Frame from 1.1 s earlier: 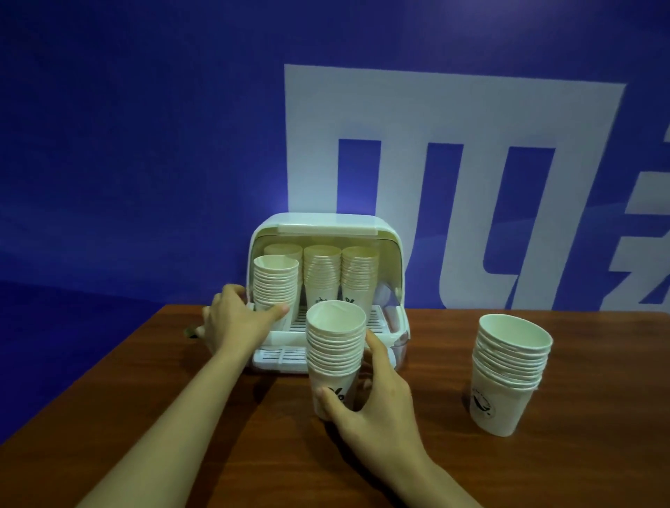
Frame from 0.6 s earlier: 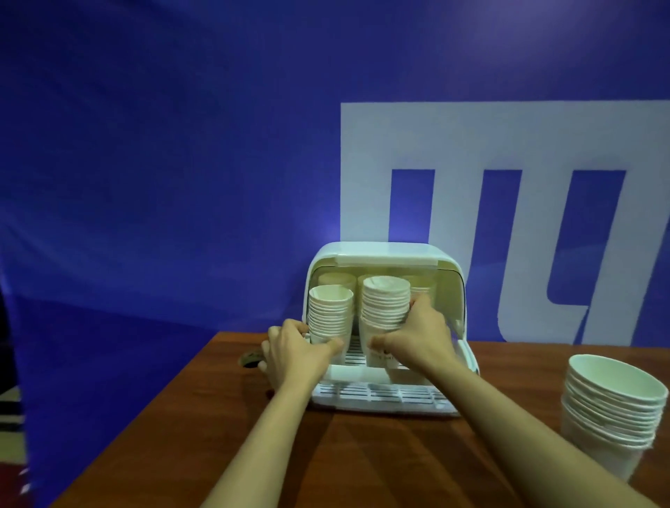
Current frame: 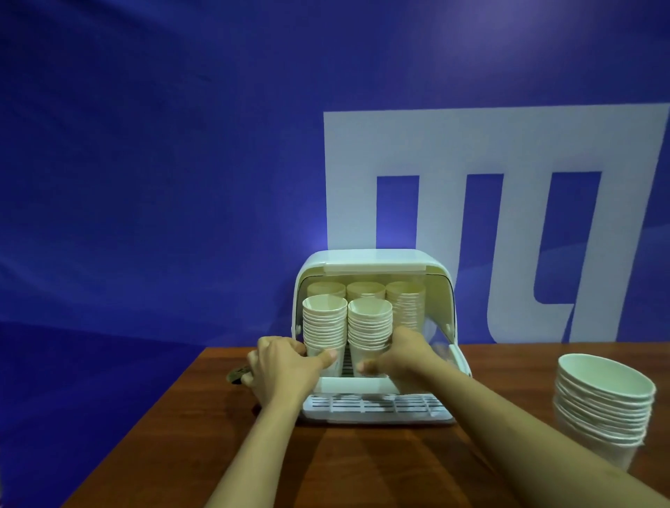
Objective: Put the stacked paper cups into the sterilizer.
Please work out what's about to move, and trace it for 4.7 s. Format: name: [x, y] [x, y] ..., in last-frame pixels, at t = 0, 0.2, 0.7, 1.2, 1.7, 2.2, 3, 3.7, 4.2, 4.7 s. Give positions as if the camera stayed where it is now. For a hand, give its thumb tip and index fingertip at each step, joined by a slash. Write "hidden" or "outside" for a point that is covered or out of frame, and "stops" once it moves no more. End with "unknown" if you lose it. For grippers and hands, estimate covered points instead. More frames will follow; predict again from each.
stack of white paper cups with round logo: [602, 412] [602, 412] [602, 412] [515, 332] [411, 338] stops
clear sterilizer lid with white handle: [374, 268] [374, 268] [374, 268] [374, 268] [374, 268] [374, 268] [374, 298] [383, 325] stops
left hand: [335, 344]/[308, 353] [334, 347]/[298, 341] [341, 334]/[294, 315] [347, 346]/[304, 328] [344, 347]/[304, 330] [339, 335]/[302, 317] [288, 277]/[294, 300] [340, 405]/[327, 381] [351, 413]/[340, 396] [353, 418]/[342, 399]
right hand: [354, 373]/[369, 351] [358, 363]/[380, 350] [550, 404]/[610, 321] [477, 370]/[513, 330] [397, 361]/[431, 334] [406, 322]/[445, 307] [458, 306]/[463, 327] [452, 421]/[458, 400] [443, 432]/[461, 371] [449, 444]/[463, 372]

